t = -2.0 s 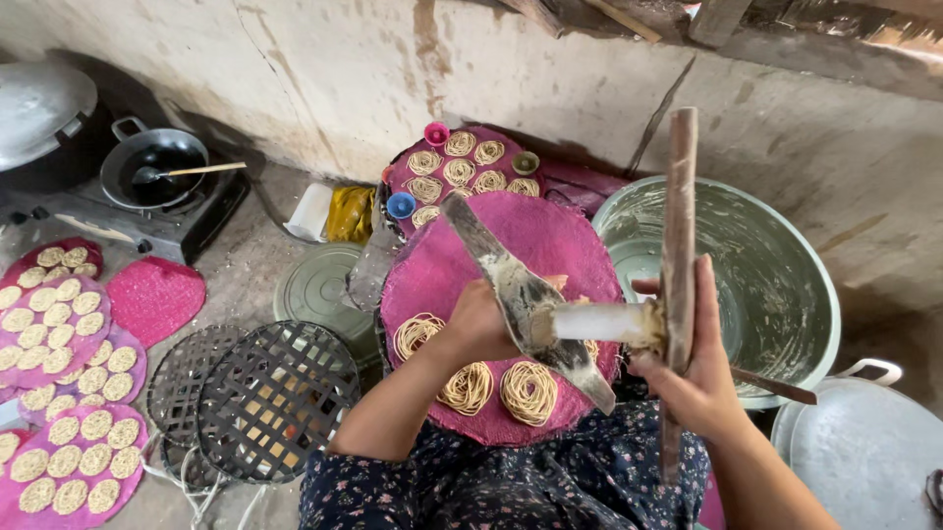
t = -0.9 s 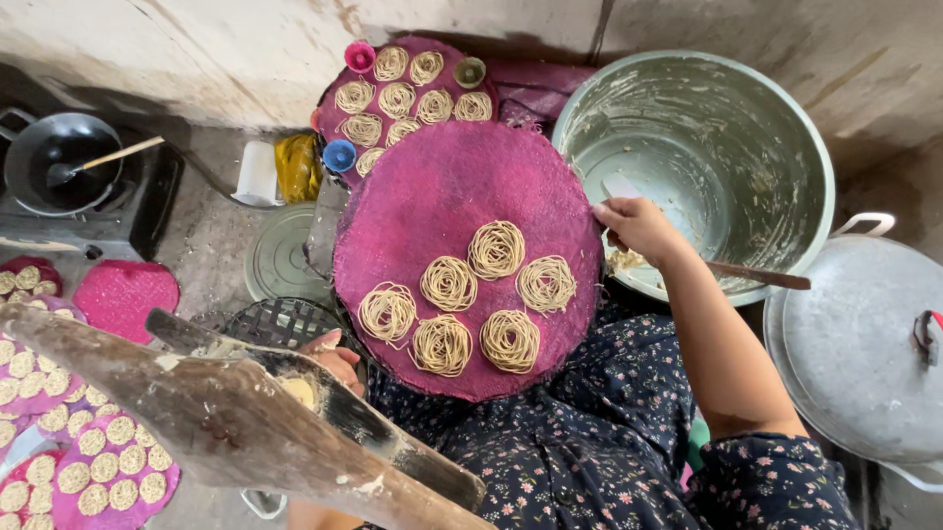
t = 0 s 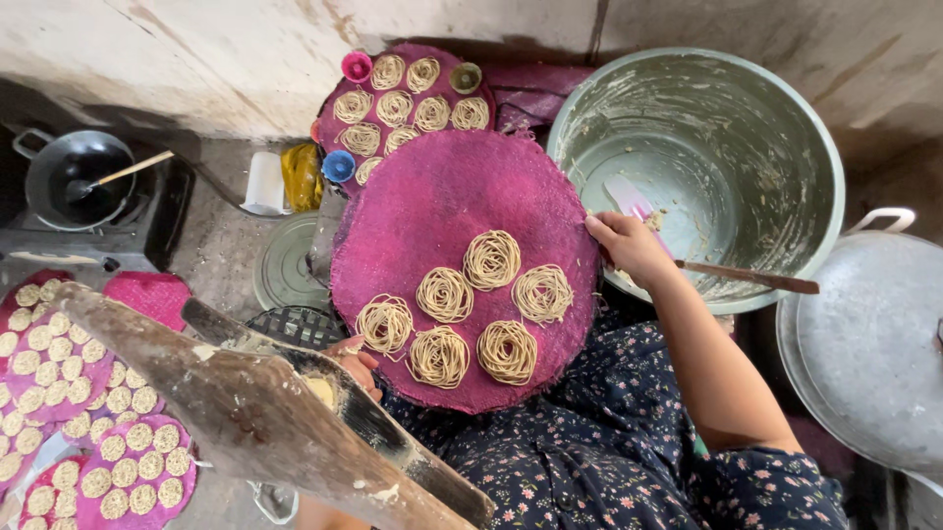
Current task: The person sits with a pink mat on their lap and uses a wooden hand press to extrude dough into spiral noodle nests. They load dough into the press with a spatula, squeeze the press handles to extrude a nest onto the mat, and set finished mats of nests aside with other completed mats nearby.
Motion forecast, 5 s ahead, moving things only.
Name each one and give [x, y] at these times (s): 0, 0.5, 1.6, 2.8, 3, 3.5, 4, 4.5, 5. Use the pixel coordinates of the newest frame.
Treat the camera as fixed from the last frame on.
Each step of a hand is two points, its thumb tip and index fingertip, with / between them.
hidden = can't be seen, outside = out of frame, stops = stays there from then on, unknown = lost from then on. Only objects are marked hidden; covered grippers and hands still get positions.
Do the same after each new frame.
wooden press handle with metal barrel: [327, 392] [350, 379] [295, 392] [542, 278] [554, 369] [613, 363] [580, 311] [593, 312] [574, 328]
wooden press handle with white plunger: [265, 415] [293, 391] [227, 414] [625, 251] [692, 298] [777, 288] [652, 276] [659, 305] [641, 331]
round pink mat on a tray: [464, 268] [468, 267] [513, 250] [465, 264] stops
left hand: [354, 349]/[368, 329] [336, 352]/[368, 347] [310, 355]/[335, 346] [534, 319]/[555, 257] [458, 196]/[531, 38] [446, 232]/[585, 70] [502, 160]/[546, 109] [452, 157]/[499, 175] [425, 163]/[469, 194]
right hand: [587, 220]/[580, 230] [596, 233]/[606, 235] [669, 287]/[655, 289] [666, 416]/[580, 317] [784, 438]/[630, 399] [859, 458]/[677, 406] [754, 390]/[657, 349] [784, 420]/[727, 379] [768, 462]/[719, 398]

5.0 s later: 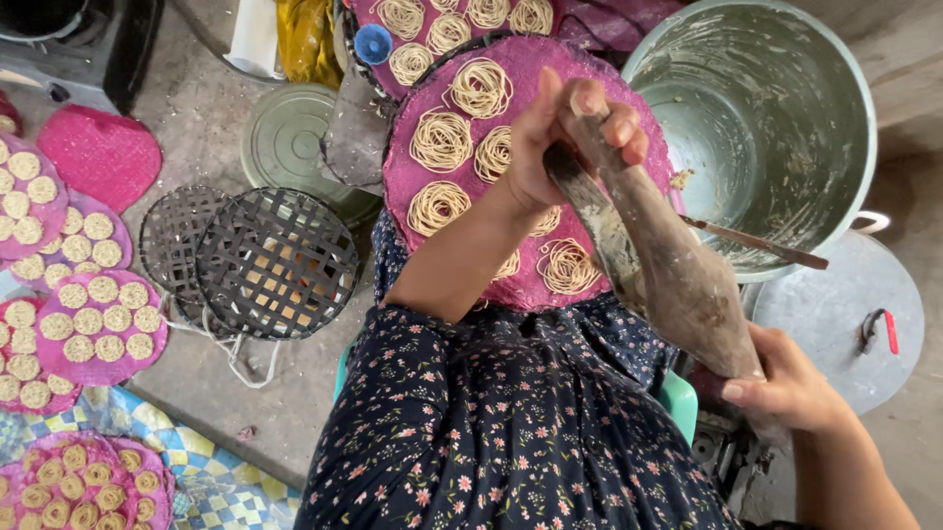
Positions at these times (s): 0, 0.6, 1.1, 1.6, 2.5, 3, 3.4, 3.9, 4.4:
wooden press handle with metal barrel: [622, 262] [609, 292] [596, 273] [633, 243] [603, 203] [585, 206] [604, 236] [624, 212] [579, 156]
wooden press handle with white plunger: [684, 277] [668, 318] [649, 295] [696, 264] [651, 213] [631, 217] [642, 237] [663, 204] [613, 145]
left hand: [544, 69]/[590, 118] [589, 130]/[646, 193] [573, 254]/[576, 247] outside outside outside [598, 106]/[648, 144] [599, 184]/[585, 167] outside
right hand: [735, 392]/[702, 338] [718, 426]/[686, 377] [691, 408]/[669, 349] [721, 368]/[665, 326] [687, 297]/[663, 275] [673, 304]/[656, 269] [681, 325]/[664, 285] [687, 292]/[680, 253] [660, 208]/[633, 206]

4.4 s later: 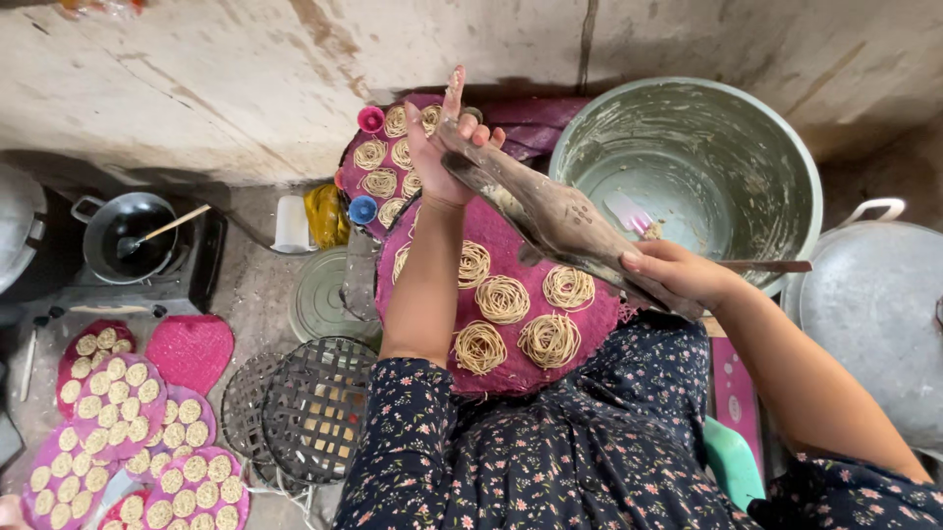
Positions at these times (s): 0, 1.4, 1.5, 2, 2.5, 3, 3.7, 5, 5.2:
wooden press handle with metal barrel: [538, 238] [527, 266] [528, 265] [542, 255] [532, 214] [486, 194] [498, 202] [515, 218] [511, 216]
wooden press handle with white plunger: [563, 221] [550, 250] [550, 249] [555, 236] [552, 192] [496, 169] [515, 184] [525, 201] [520, 197]
left hand: [404, 104]/[460, 69] [393, 161]/[444, 143] [411, 167]/[470, 153] [511, 227]/[526, 235] [399, 95]/[456, 65] [346, 90]/[390, 50] [346, 115]/[388, 79] [498, 182]/[491, 183] [499, 196]/[494, 191]
right hand: [627, 257]/[613, 262] [608, 291]/[603, 277] [610, 294]/[603, 284] [608, 287]/[602, 257] [615, 235]/[593, 249] [551, 192]/[560, 219] [578, 211]/[586, 199] [578, 229]/[579, 234] [573, 227]/[576, 236]

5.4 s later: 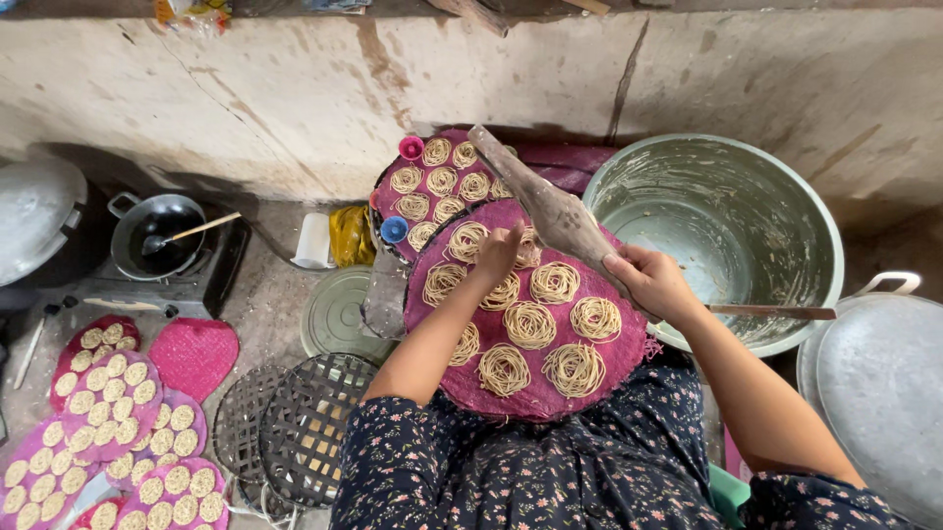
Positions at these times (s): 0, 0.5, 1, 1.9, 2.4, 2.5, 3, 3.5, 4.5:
wooden press handle with metal barrel: [557, 238] [602, 234] [573, 230] [496, 371] [544, 359] [551, 373] [392, 378] [290, 402] [401, 310]
wooden press handle with white plunger: [567, 221] [626, 223] [589, 196] [794, 397] [879, 461] [835, 443] [546, 333] [439, 352] [526, 304]
long brown wooden spatula: [759, 311] [759, 311] [759, 311] [759, 311] [759, 311] [759, 311] [759, 311] [759, 311] [719, 349]
left hand: [527, 229]/[524, 219] [540, 220]/[531, 178] [592, 229]/[560, 219] [515, 372]/[516, 322] [559, 387]/[587, 343] [578, 400]/[607, 359] [434, 380]/[421, 345] [313, 407]/[324, 371] [434, 328]/[414, 290]
right hand: [611, 261]/[608, 268] [667, 279]/[653, 280] [633, 263]/[643, 224] [852, 355]/[872, 363] outside outside [690, 326]/[707, 295] [647, 369]/[658, 359] [656, 360]/[654, 363]

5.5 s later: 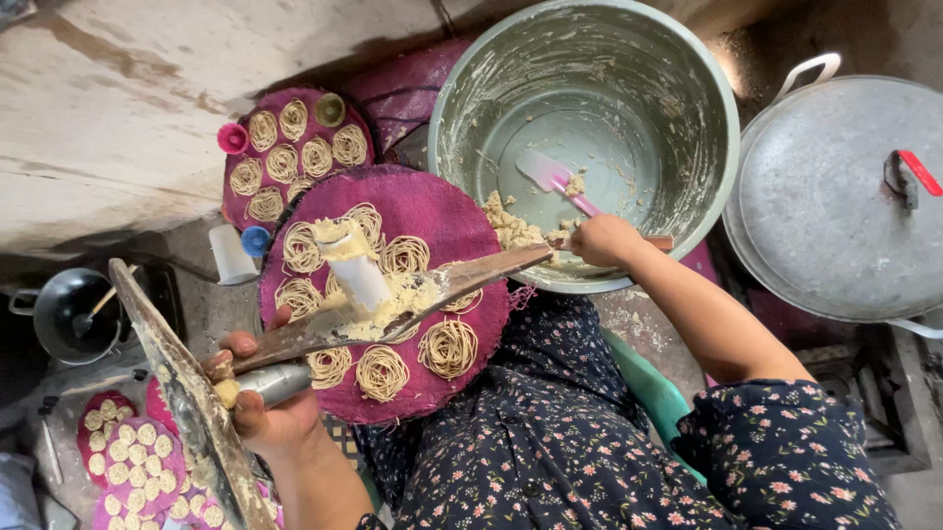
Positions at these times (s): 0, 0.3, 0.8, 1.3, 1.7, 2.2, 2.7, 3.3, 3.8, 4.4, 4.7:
wooden press handle with metal barrel: [199, 412] [179, 433] [210, 442] [117, 476] [320, 336] [507, 219] [516, 184] [521, 180] [519, 187] [536, 152] [484, 137]
wooden press handle with white plunger: [380, 306] [373, 323] [399, 349] [330, 355] [460, 327] [562, 257] [568, 257] [576, 212] [575, 252] [610, 214] [566, 187]
long brown wooden spatula: [607, 244] [631, 240] [659, 230] [615, 238] [657, 210] [649, 275] [604, 368] [706, 264] [538, 368] [519, 237] [636, 243]
lump of pale dough: hidden hidden [557, 205] [557, 237] [562, 171] [539, 199] [499, 180] [498, 174] [499, 176] [518, 140] [477, 117]
left hand: [252, 396]/[224, 363] [237, 423]/[214, 384] [272, 425]/[248, 370] [177, 473]/[150, 433] [382, 321]/[372, 286] [511, 228]/[505, 201] [511, 196]/[506, 180] [519, 182]/[508, 164] [521, 185]/[513, 176] [535, 141]/[513, 116] [497, 137]/[479, 115]
right hand: [577, 249]/[580, 251] [599, 244]/[593, 234] [619, 215]/[622, 205] [578, 241]/[574, 233] [663, 200]/[649, 184] [669, 204]/[646, 160] [579, 209]/[549, 192] [645, 170]/[686, 144] [532, 225]/[528, 211] [562, 160]/[575, 135] [633, 158]/[656, 129]

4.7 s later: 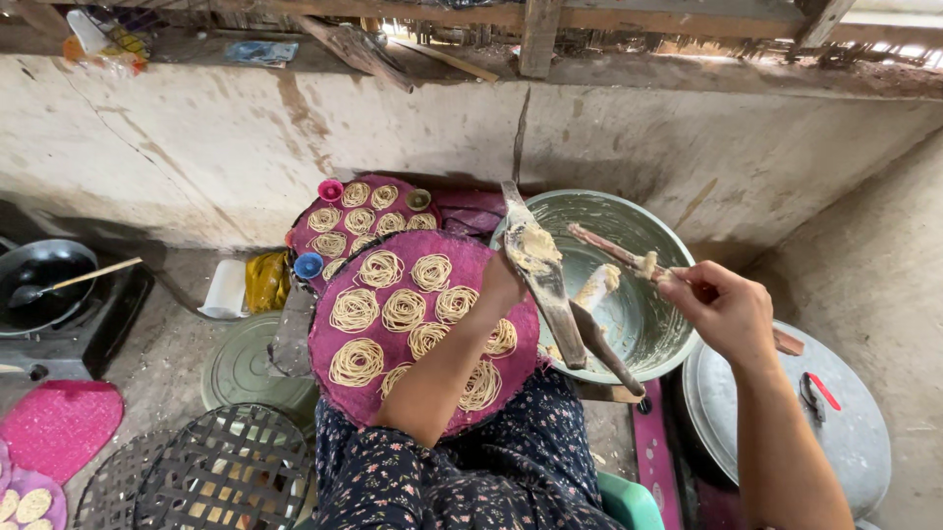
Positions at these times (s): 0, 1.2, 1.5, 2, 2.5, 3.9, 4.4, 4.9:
wooden press handle with metal barrel: [536, 259] [560, 277] [477, 251] [439, 259] [423, 273] [596, 329] [544, 278] [548, 285]
wooden press handle with white plunger: [584, 312] [593, 339] [566, 317] [530, 363] [546, 299] [638, 341] [595, 332] [595, 329]
long brown wooden spatula: [681, 286] [653, 300] [721, 305] [625, 340] [662, 368] [792, 311] [767, 311] [685, 324]
lump of pale dough: [536, 244] [562, 264] [658, 253] [579, 328] [596, 316] [607, 329] [541, 270] [550, 271]
left hand: [548, 260]/[536, 245] [561, 274]/[554, 263] [509, 272]/[512, 247] [458, 279]/[468, 258] [470, 272]/[465, 245] [601, 340]/[599, 309] [557, 285]/[547, 257] [557, 290]/[540, 261]
right hand: [653, 284]/[667, 274] [631, 298]/[642, 289] [702, 311]/[708, 301] [602, 345]/[612, 334] [655, 373]/[660, 369] [662, 343]/[711, 344] [694, 304]/[711, 292] [657, 318]/[678, 305]

